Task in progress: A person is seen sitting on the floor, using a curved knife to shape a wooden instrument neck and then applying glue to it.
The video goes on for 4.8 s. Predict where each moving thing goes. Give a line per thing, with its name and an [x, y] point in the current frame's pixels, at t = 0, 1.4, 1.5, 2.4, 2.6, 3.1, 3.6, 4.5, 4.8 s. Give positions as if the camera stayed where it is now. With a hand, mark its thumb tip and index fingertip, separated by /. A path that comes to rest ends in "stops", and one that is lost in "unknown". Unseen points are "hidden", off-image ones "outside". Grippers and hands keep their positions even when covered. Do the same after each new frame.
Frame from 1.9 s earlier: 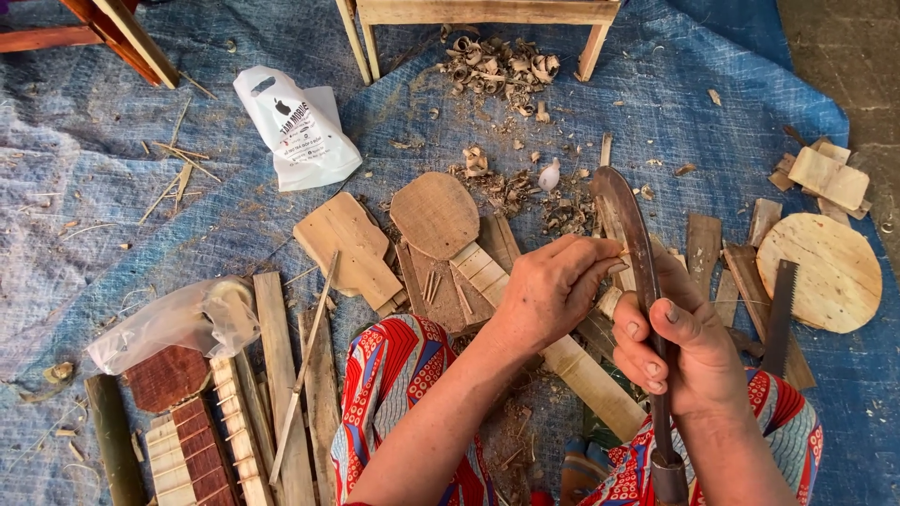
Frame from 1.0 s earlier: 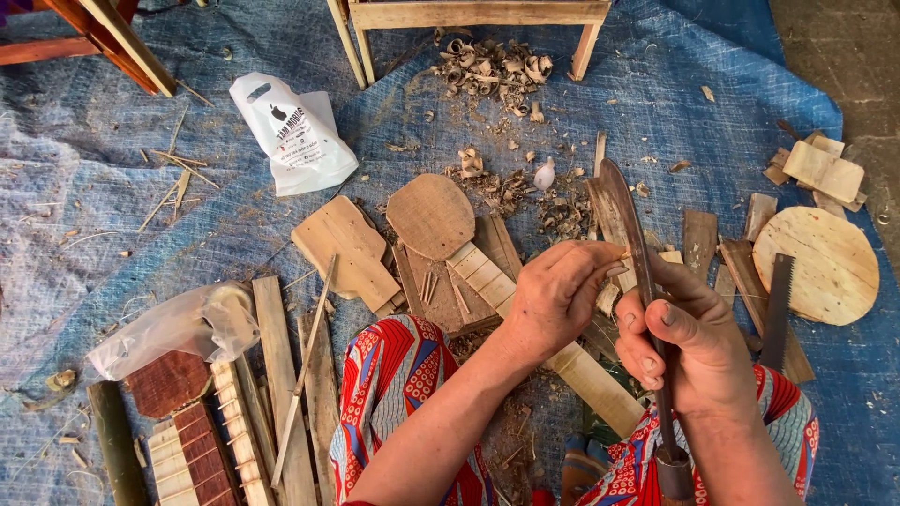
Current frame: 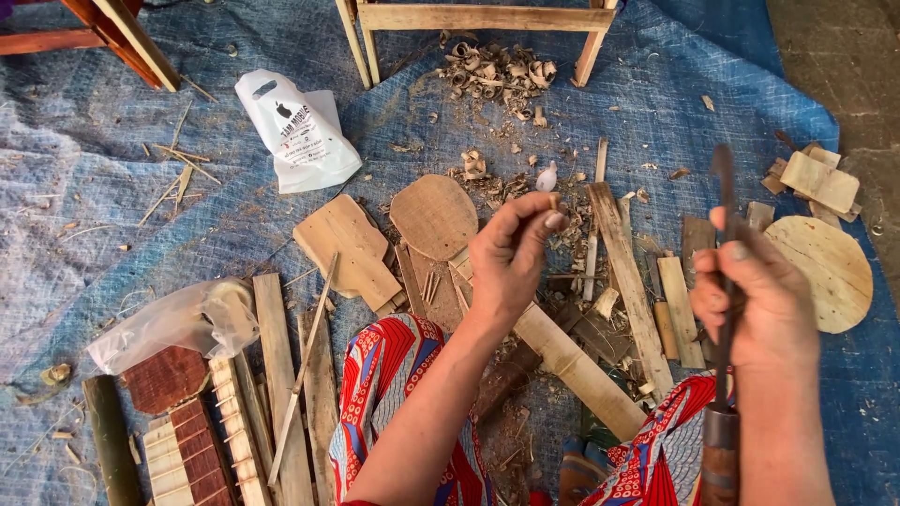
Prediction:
curved knife: [727, 326] [649, 340] [648, 340] [653, 340] [653, 341] [651, 340] [651, 340] [672, 338] [652, 341]
small wooden stick: [554, 201] [609, 251] [608, 252] [614, 250] [614, 251] [613, 253] [615, 257] [592, 236] [607, 247]
left hand: [554, 220]/[555, 199] [598, 261]/[602, 248] [595, 262]/[601, 250] [600, 264]/[606, 252] [599, 264]/[606, 252] [596, 267]/[605, 253] [601, 271]/[606, 259] [592, 247]/[586, 234] [602, 254]/[599, 245]
right hand: [731, 250]/[722, 216] [647, 310]/[617, 255] [648, 312]/[617, 258] [655, 316]/[627, 260] [654, 315]/[626, 260] [653, 318]/[629, 260] [655, 317]/[644, 267] [673, 287]/[646, 237] [656, 311]/[617, 252]

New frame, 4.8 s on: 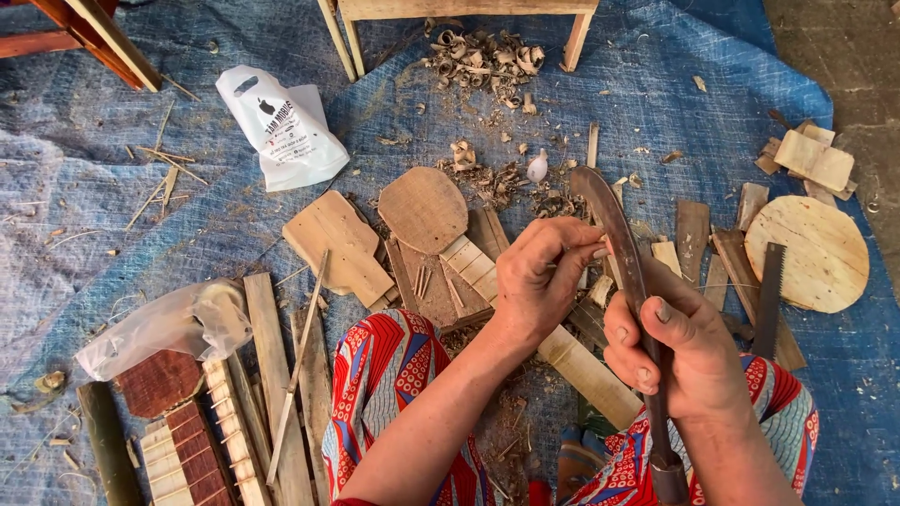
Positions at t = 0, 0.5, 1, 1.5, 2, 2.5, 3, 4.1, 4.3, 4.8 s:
curved knife: [650, 337] [648, 336] [643, 336] [691, 324] [698, 327] [615, 343] [622, 341] [687, 344] [694, 344] [685, 345]
small wooden stick: [603, 240] [607, 244] [607, 246] [589, 235] [569, 206] [569, 229] [570, 233] hidden hidden hidden
left hand: [599, 247]/[595, 238] [596, 252]/[600, 242] [594, 260]/[601, 247] [589, 243]/[587, 238] [547, 215]/[538, 215] [574, 237]/[565, 244] [580, 241]/[567, 247] [401, 276]/[398, 274] [395, 271]/[370, 252] [445, 283]/[429, 291]
right hand: [653, 307]/[614, 245] [649, 303]/[615, 248] [644, 310]/[620, 246] [694, 269]/[676, 219] [703, 265]/[681, 220] [604, 316]/[619, 224] [603, 300]/[605, 235] [676, 268]/[671, 230] [683, 268]/[677, 230] [673, 265]/[669, 230]

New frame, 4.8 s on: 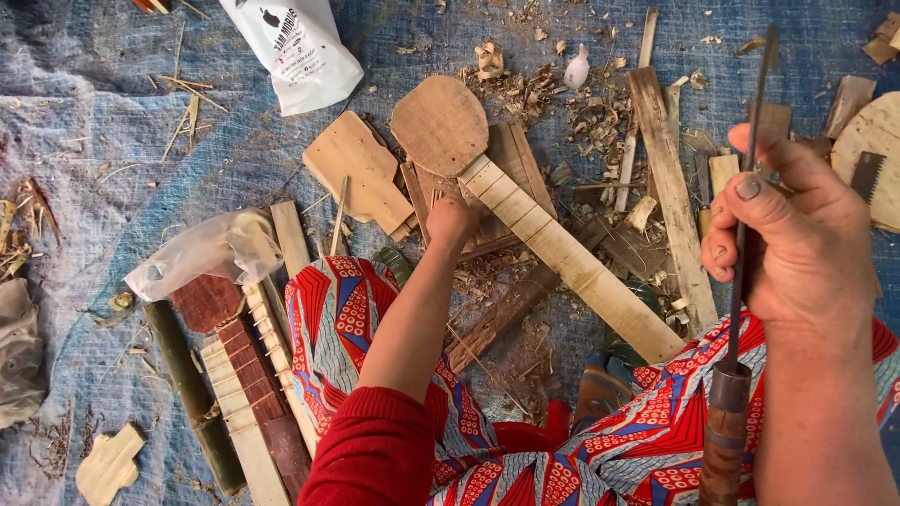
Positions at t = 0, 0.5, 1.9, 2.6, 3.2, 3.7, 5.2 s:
curved knife: [738, 281] [710, 278] [634, 298] [630, 296] [627, 291] [676, 279] [650, 297]
small wooden stick: hidden [534, 149] [600, 188] [597, 192] [602, 195] [588, 174] [581, 166]
left hand: [475, 204]/[459, 213] [534, 159]/[538, 135] [585, 202]/[581, 196] [580, 204]/[579, 203] [587, 210]/[584, 204] [576, 189]/[574, 179] [570, 182]/[571, 163]
right hand: [738, 182]/[741, 134] [715, 216]/[696, 134] [635, 279]/[605, 188] [634, 283]/[607, 198] [638, 283]/[623, 209] [682, 239]/[682, 163] [651, 261]/[617, 175]

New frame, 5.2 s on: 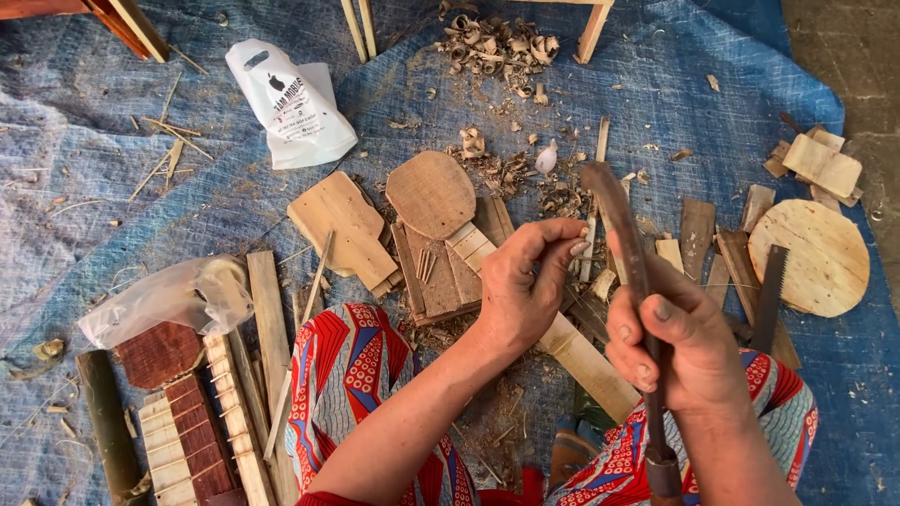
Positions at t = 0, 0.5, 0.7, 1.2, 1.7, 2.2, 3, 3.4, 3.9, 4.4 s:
curved knife: [650, 337] [646, 340] [643, 341] [639, 340] [639, 338] [649, 339] [714, 319] [639, 341] stops
small wooden stick: [585, 232] [607, 247] [604, 249] [604, 251] [610, 257] [617, 260] [560, 217] [591, 244] [596, 248] [597, 253]
left hand: [575, 244]/[578, 229] [585, 261]/[596, 248] [584, 260]/[593, 246] [584, 263]/[597, 249] [589, 273]/[601, 260] [610, 269]/[608, 259] [559, 232]/[562, 218] [577, 254]/[587, 242] [579, 260]/[589, 247] [579, 263]/[591, 253]
right hand: [652, 306]/[615, 240] [652, 318]/[615, 249] [647, 317]/[614, 254] [645, 325]/[617, 259] [651, 328]/[633, 272] [654, 322]/[633, 260] [718, 258]/[700, 215] [640, 317]/[604, 246] [641, 318]/[606, 252] [641, 321]/[608, 261]

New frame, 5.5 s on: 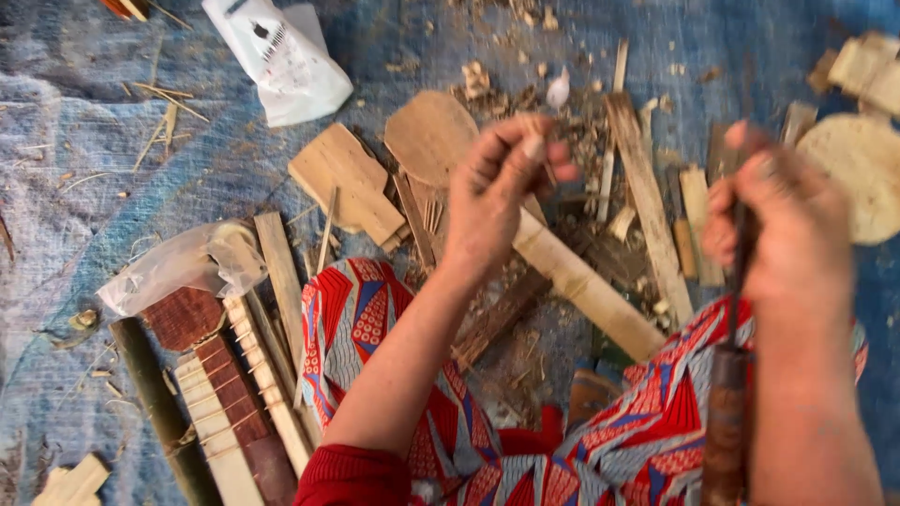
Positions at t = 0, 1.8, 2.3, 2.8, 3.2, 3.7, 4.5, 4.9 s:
wooden instrument neck with rounded head: [532, 240] [532, 240] [532, 240] [532, 240] [532, 240] [532, 240] [532, 240] [527, 205]
bunch of small wooden sticks: [432, 215] [432, 215] [432, 215] [432, 215] [441, 208] [452, 199] [423, 164] [406, 165]
left hand: [537, 144]/[546, 128] [391, 170]/[396, 168] [378, 176]/[373, 177] [339, 118]/[348, 110] [363, 114]/[372, 111] [375, 114]/[384, 112] [409, 137]/[425, 142] [385, 141]/[388, 135]

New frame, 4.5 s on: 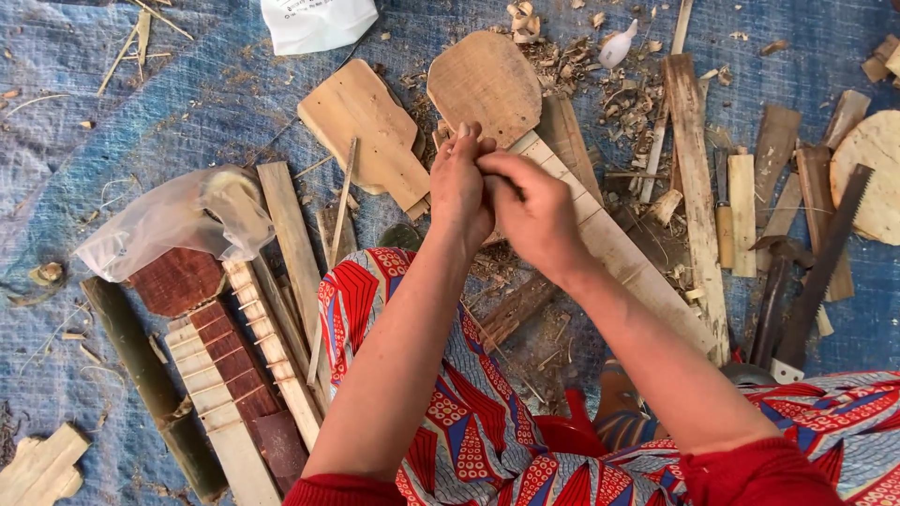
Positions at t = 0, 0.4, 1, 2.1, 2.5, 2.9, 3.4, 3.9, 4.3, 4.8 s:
wooden instrument neck with rounded head: [579, 197] [572, 198] [566, 200] [555, 214] stops
small white glue bottle: [616, 48] [616, 48] [616, 48] [616, 48] [616, 48] [616, 48] [616, 48] [613, 34] [634, 20] [558, 135]
bunch of small wooden sticks: [478, 162] [449, 154] hidden hidden hidden hidden hidden hidden hidden hidden
left hand: [462, 124]/[475, 127] [429, 125]/[432, 117] [437, 91]/[463, 103] [484, 92]/[503, 96] [538, 114]/[534, 122] [529, 97]/[527, 104] [538, 99]/[535, 113] [537, 99]/[533, 113] [541, 100]/[536, 110] [569, 151]/[561, 114]
right hand: [488, 175]/[469, 162] [574, 256]/[620, 201] [602, 252]/[622, 208] [492, 247]/[508, 198] [498, 293]/[507, 240] [511, 300]/[507, 267] [628, 83]/[649, 72] [606, 55]/[621, 27] [620, 33]/[643, 22] [544, 159]/[560, 137]

